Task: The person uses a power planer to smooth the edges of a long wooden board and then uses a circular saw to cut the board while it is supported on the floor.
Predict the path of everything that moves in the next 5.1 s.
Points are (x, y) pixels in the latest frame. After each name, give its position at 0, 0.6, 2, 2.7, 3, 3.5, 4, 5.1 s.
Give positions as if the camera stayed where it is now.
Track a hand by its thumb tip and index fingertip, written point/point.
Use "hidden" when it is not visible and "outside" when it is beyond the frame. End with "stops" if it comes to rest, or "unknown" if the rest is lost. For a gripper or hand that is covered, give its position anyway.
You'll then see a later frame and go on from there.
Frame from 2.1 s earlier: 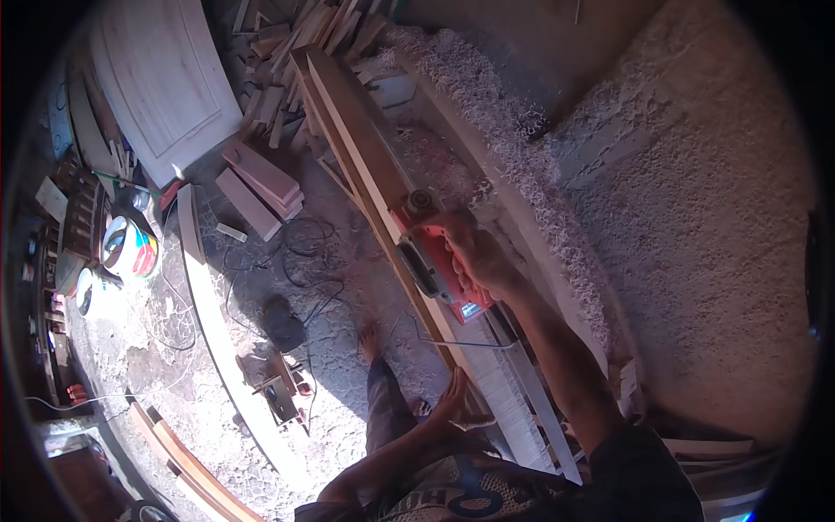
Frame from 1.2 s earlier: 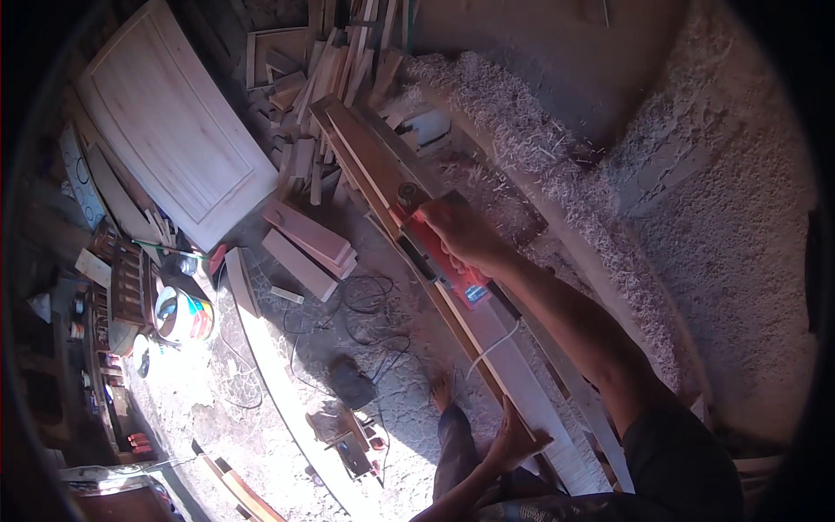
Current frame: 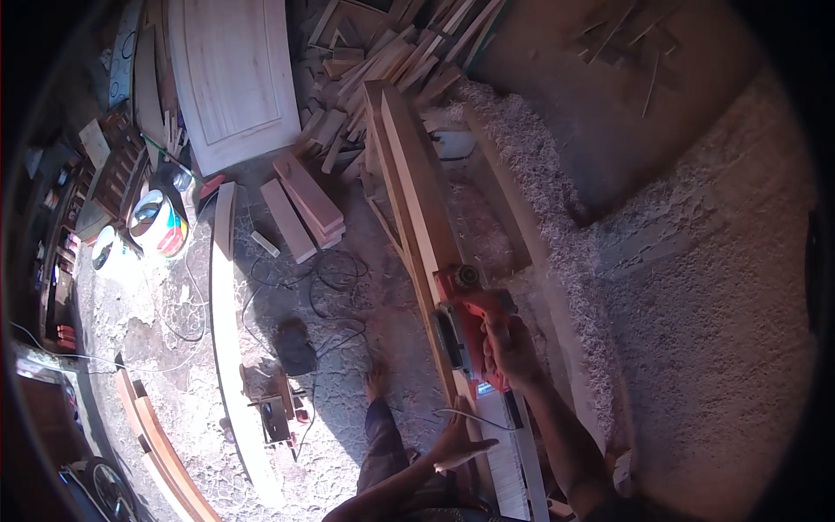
red electric planer: (474, 329) (414, 151) (479, 325) outside (521, 485) (511, 469) (512, 505) (515, 477)
long squared wooden beam: (446, 268) (441, 244) (476, 380) stops
planer power cord: (470, 416) (411, 225) (415, 408) outside (468, 520) (460, 493) outside (471, 520)
left hand: (494, 444)/(459, 397) (494, 417)/(453, 372) (323, 432)/(333, 429) (429, 516)/(422, 502) (406, 498)/(405, 489) (397, 487)/(396, 482) (422, 500)/(419, 497) (400, 464)/(398, 462)
right hand: (490, 314)/(485, 333) (414, 106)/(418, 131) (492, 273)/(488, 298) outside (534, 481)/(524, 485) (531, 454)/(519, 453) (535, 503)/(524, 506) (533, 480)/(522, 482)

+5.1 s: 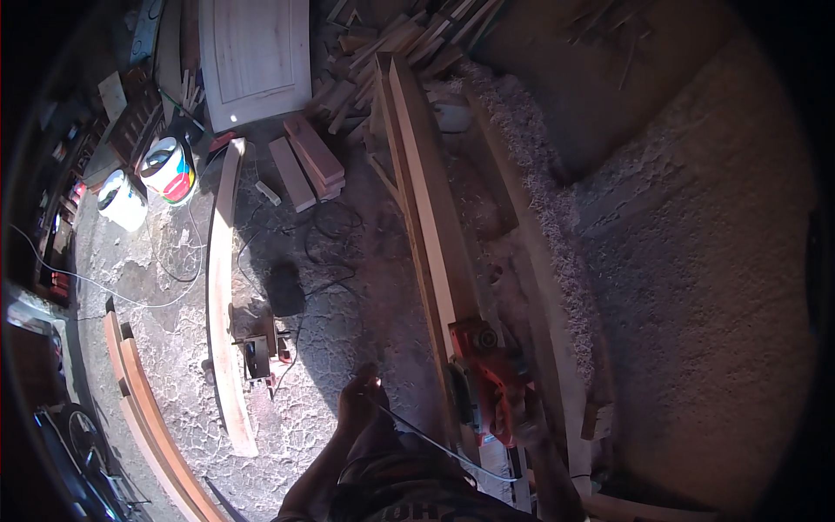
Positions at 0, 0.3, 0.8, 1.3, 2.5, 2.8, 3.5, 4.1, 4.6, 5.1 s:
red electric planer: (489, 381) (471, 303) (414, 116) (427, 130) (499, 451) (491, 392) (449, 214) (428, 117) (409, 65) (410, 69)
long squared wooden beam: (442, 248) (442, 248) (442, 248) (442, 248) (442, 248) (442, 248) (442, 248) (442, 248) (390, 217) (412, 211)
planer power cord: (444, 450) (439, 414) (404, 236) (405, 257) (447, 483) (424, 449) (385, 307) (395, 226) (406, 111) (408, 104)
left hand: (373, 377)/(372, 378) (368, 349)/(370, 356) (342, 266)/(348, 275) (329, 271)/(333, 270) (411, 434)/(411, 423) (377, 378)/(379, 377) (317, 231)/(319, 231) (356, 245)/(349, 221) (428, 189)/(412, 173) (434, 196)/(417, 184)
right hand: (508, 382)/(497, 391) (488, 292)/(480, 310) (423, 84)/(423, 105) (437, 100)/(436, 124) (503, 485)/(515, 451) (490, 419)/(505, 384) (449, 207)/(451, 209) (427, 95)/(421, 112) (409, 45)/(403, 56) (416, 52)/(412, 66)

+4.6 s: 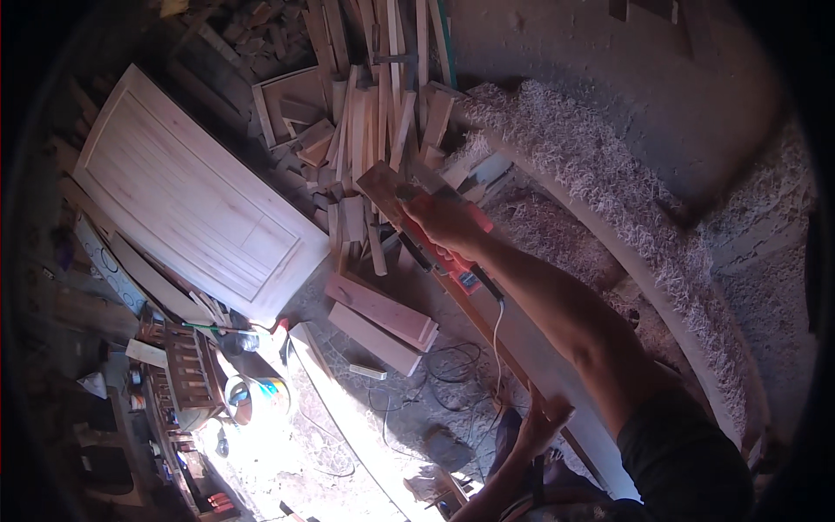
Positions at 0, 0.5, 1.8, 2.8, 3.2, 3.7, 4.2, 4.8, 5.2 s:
red electric planer: (437, 239) (448, 252) (429, 243) (614, 440) (542, 366) (423, 213) (482, 306) (596, 430) (478, 300)
long squared wooden beam: (509, 333) (503, 330) (489, 320) (527, 350) (521, 358) (501, 308) (513, 350) (536, 363) (513, 357)
planer power cord: (496, 339) (494, 329) (482, 332) (627, 497) (568, 436) (466, 305) (522, 383) (606, 490) (514, 380)
left hand: (574, 409)/(539, 375) (583, 412)/(551, 385) (576, 380)/(525, 358) (601, 481)/(584, 433) (592, 434)/(558, 395) (573, 395)/(528, 365) (583, 409)/(540, 376) (599, 476)/(577, 432) (559, 364)/(513, 342)
right hand: (409, 204)/(414, 224) (430, 213)/(444, 238) (407, 199)/(428, 220) (623, 455)/(623, 453) (545, 365)/(548, 354) (390, 174)/(403, 199) (467, 273)/(480, 301) (599, 442)/(600, 440) (467, 270)/(481, 295)

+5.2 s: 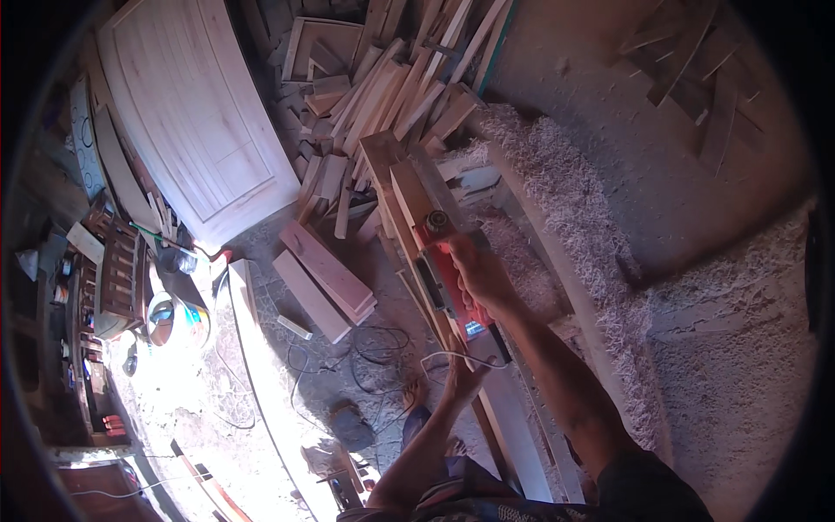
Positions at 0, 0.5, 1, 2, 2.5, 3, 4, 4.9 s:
red electric planer: (451, 274) (404, 176) (478, 281) outside outside outside outside outside
long squared wooden beam: (470, 333) (445, 264) (498, 361) outside outside outside hidden outside
planer power cord: (463, 356) (425, 255) (479, 385) hidden hidden hidden hidden hidden
left hand: (496, 363)/(457, 332) (488, 339)/(445, 317) (410, 354)/(401, 346) outside outside outside unknown
right hand: (453, 243)/(454, 271) (398, 135)/(393, 154) (478, 308)/(475, 279) outside outside outside outside outside

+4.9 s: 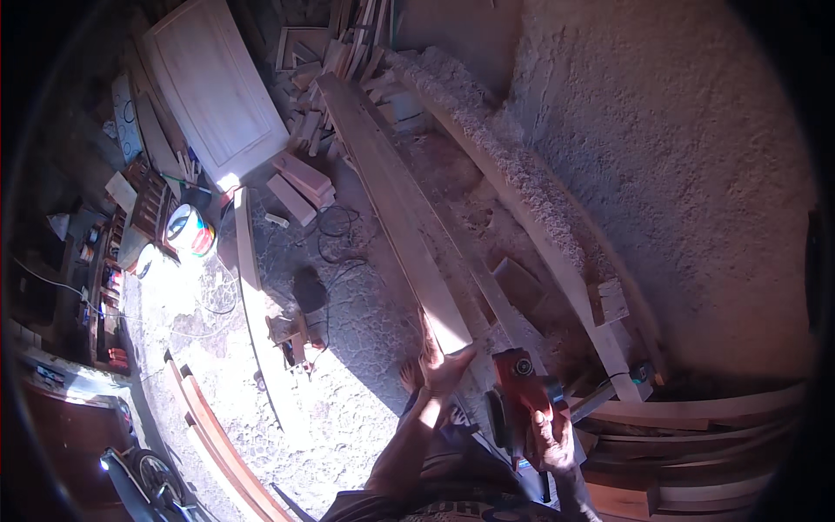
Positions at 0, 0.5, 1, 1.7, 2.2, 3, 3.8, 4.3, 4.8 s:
red electric planer: (526, 407) (482, 370) (481, 372) (424, 264) (474, 362) (445, 294) (409, 215) (457, 338) (452, 306)
long squared wooden beam: (398, 222) (401, 231) (395, 231) (388, 210) (396, 218) (392, 219) (392, 199) (394, 222) (400, 213)
left hand: (480, 344)/(426, 308) (468, 359)/(438, 323) (462, 350)/(440, 321) (467, 352)/(437, 319) (461, 355)/(453, 331) (464, 364)/(439, 326) (468, 364)/(440, 323) (460, 364)/(447, 330) (473, 365)/(454, 327)
right hand: (534, 416)/(531, 426) (487, 390)/(496, 402) (483, 392)/(490, 397) (420, 237)/(421, 250) (481, 373)/(480, 374) (441, 272)/(448, 292) (398, 183)/(402, 204) (467, 341)/(469, 358) (459, 295)/(462, 315)

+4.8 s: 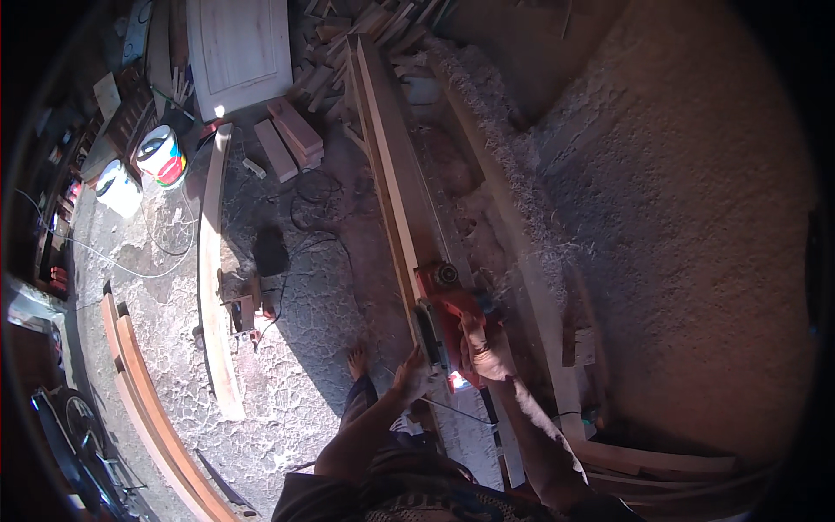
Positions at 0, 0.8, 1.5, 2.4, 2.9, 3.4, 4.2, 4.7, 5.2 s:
red electric planer: (453, 326) (394, 140) (508, 396) (472, 439) (478, 439) (477, 443) (481, 438) (481, 433) (512, 412)
long squared wooden beam: (410, 209) (399, 188) (400, 205) (528, 124) (524, 121) (529, 123) (527, 136) (477, 211) (411, 223)
planer power cord: hidden hidden (474, 473) hidden hidden hidden hidden hidden (493, 477)
left hand: (438, 377)/(426, 336) (434, 380)/(422, 340) (453, 365)/(416, 332) (561, 212)/(519, 156) (549, 210)/(518, 182) (553, 208)/(520, 182) (527, 209)/(489, 167) (496, 325)/(468, 283) (447, 365)/(420, 331)
right hand: (465, 317)/(458, 335) (401, 101)/(400, 121) (522, 415)/(511, 415) (469, 438)/(468, 447) (473, 443)/(472, 424) (474, 445)/(474, 428) (474, 450)/(477, 422) (481, 439)/(473, 439) (524, 425)/(513, 441)

